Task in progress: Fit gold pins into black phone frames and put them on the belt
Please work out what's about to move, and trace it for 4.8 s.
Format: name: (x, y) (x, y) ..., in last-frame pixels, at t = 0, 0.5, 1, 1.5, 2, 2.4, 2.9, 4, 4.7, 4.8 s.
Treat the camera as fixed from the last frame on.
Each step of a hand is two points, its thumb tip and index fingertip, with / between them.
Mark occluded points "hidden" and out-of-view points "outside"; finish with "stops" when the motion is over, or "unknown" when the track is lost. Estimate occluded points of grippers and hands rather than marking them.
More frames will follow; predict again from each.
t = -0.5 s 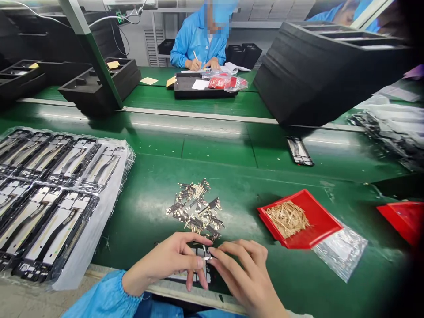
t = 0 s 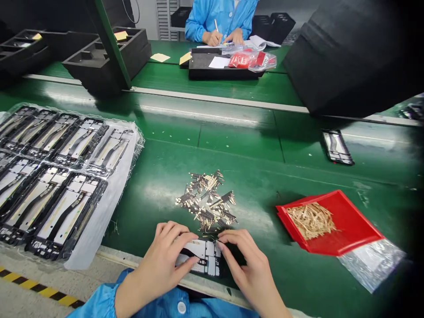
black phone frame: (196, 256) (208, 257) (206, 257) (204, 255) (199, 250) (199, 249) (198, 252) (212, 267) (204, 251) (203, 250)
small gold and black pin strip: (217, 241) (277, 240) (308, 232) (235, 250) (212, 245) (212, 246) (211, 246) hidden hidden hidden
left hand: (193, 256)/(197, 242) (190, 260)/(199, 241) (183, 263)/(198, 244) (185, 262)/(198, 247) (191, 271)/(199, 236) (192, 270)/(199, 236) (188, 271)/(200, 239) (196, 281)/(207, 232) (188, 242)/(189, 245) (187, 243)/(185, 253)
right hand: (224, 244)/(221, 245) (280, 242)/(291, 245) (305, 240)/(316, 240) (242, 250)/(241, 255) (218, 245)/(217, 253) (217, 244)/(216, 252) (215, 247)/(214, 251) (224, 250)/(221, 237) (219, 253)/(217, 255) (217, 254)/(216, 258)

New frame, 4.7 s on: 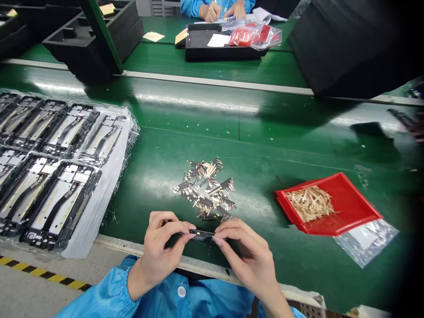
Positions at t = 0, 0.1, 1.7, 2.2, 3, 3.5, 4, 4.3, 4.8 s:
black phone frame: (202, 235) (201, 234) hidden (275, 105) stops
black phone frame: (60, 203) (60, 203) (58, 205) (58, 204) (188, 247) stops
left hand: (187, 227)/(188, 231) (186, 229)/(184, 238) (61, 207)/(53, 195) (72, 203)/(41, 193) (193, 249)/(197, 234) (201, 167)/(201, 171) (199, 168)/(195, 179) (200, 169)/(195, 180) (215, 185)/(223, 166)

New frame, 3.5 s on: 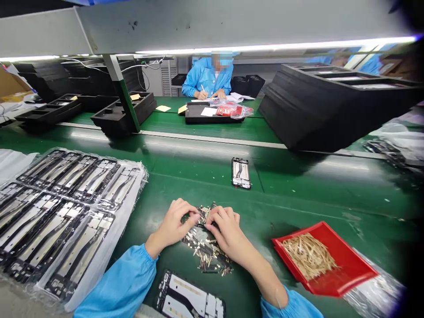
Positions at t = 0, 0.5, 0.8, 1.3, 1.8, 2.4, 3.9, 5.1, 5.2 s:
black phone frame: (191, 300) (191, 300) (191, 300) (191, 300) (191, 300) (191, 300) (192, 310) (199, 317) outside
small gold and black pin strip: hidden hidden (200, 223) (205, 225) (195, 240) (224, 284) (208, 296) hidden hidden
left hand: (198, 214)/(199, 217) (197, 215)/(194, 225) (197, 216)/(194, 226) (210, 232)/(216, 214) (197, 229)/(197, 240) (227, 294)/(224, 310) outside/(192, 284) outside/(195, 296) outside/(197, 287)
right hand: (209, 224)/(207, 228) (208, 224)/(205, 225) (205, 226)/(202, 227) (207, 223)/(205, 227) (354, 283)/(342, 274) (234, 290)/(224, 281) (212, 296)/(213, 310) (217, 302)/(216, 301) (218, 302)/(216, 299)

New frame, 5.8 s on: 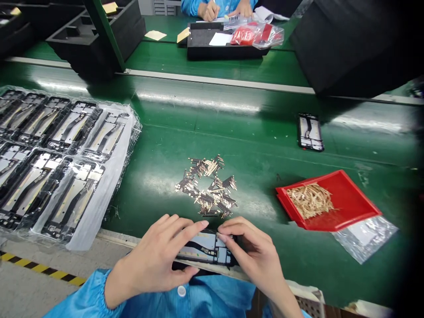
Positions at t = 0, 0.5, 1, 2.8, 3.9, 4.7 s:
black phone frame: (202, 248) (200, 237) (198, 235) (342, 86) stops
black phone frame: (30, 190) (30, 190) (30, 190) (23, 198) (195, 233) (195, 233)
left hand: (193, 260)/(206, 222) (191, 231)/(198, 223) (182, 229)/(182, 248) (24, 182)/(20, 185) (212, 165)/(206, 181) (212, 172)/(218, 167)
right hand: (223, 234)/(221, 237) (225, 240)/(212, 237) (220, 240)/(216, 242) unknown

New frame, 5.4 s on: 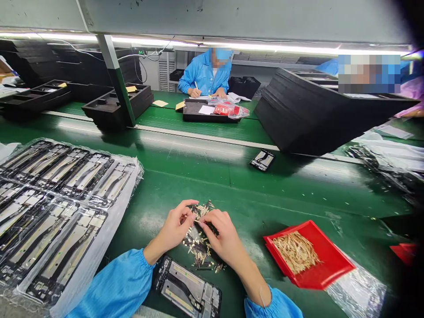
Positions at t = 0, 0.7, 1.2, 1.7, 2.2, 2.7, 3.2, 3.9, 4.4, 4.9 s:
black phone frame: (187, 288) (187, 288) (187, 288) (187, 288) (187, 288) (187, 288) (190, 297) (189, 298) (190, 300) (197, 303)
small gold and black pin strip: (197, 219) (198, 218) (199, 221) (198, 213) (233, 277) (224, 278) (207, 282) (206, 284) (204, 283) hidden
left hand: (198, 215)/(198, 204) (195, 214)/(199, 205) (205, 228)/(212, 211) (197, 211)/(196, 209) (238, 289)/(235, 294) (229, 293)/(228, 276) (200, 296)/(202, 265) (174, 308)/(188, 268) (175, 308)/(189, 269) (181, 306)/(189, 287)
right hand: (202, 223)/(200, 224) (201, 223)/(197, 225) (202, 219)/(199, 224) (320, 267)/(315, 260) (247, 291)/(237, 279) (301, 276)/(294, 261) (215, 280)/(211, 285) (208, 283)/(209, 297) (209, 287)/(205, 290) (212, 292)/(208, 283)

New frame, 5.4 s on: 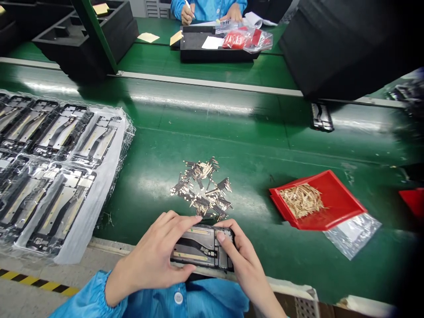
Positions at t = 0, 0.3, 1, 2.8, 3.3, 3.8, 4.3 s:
black phone frame: (202, 246) (202, 248) (198, 233) (249, 112) stops
black phone frame: (7, 167) (7, 167) (7, 167) outside outside (65, 221) (187, 245)
left hand: (186, 259)/(201, 219) (186, 262)/(201, 217) (185, 226)/(185, 231) outside (0, 170)/outside unknown
right hand: (221, 231)/(216, 233) (220, 233)/(217, 224) (221, 238)/(216, 242) unknown

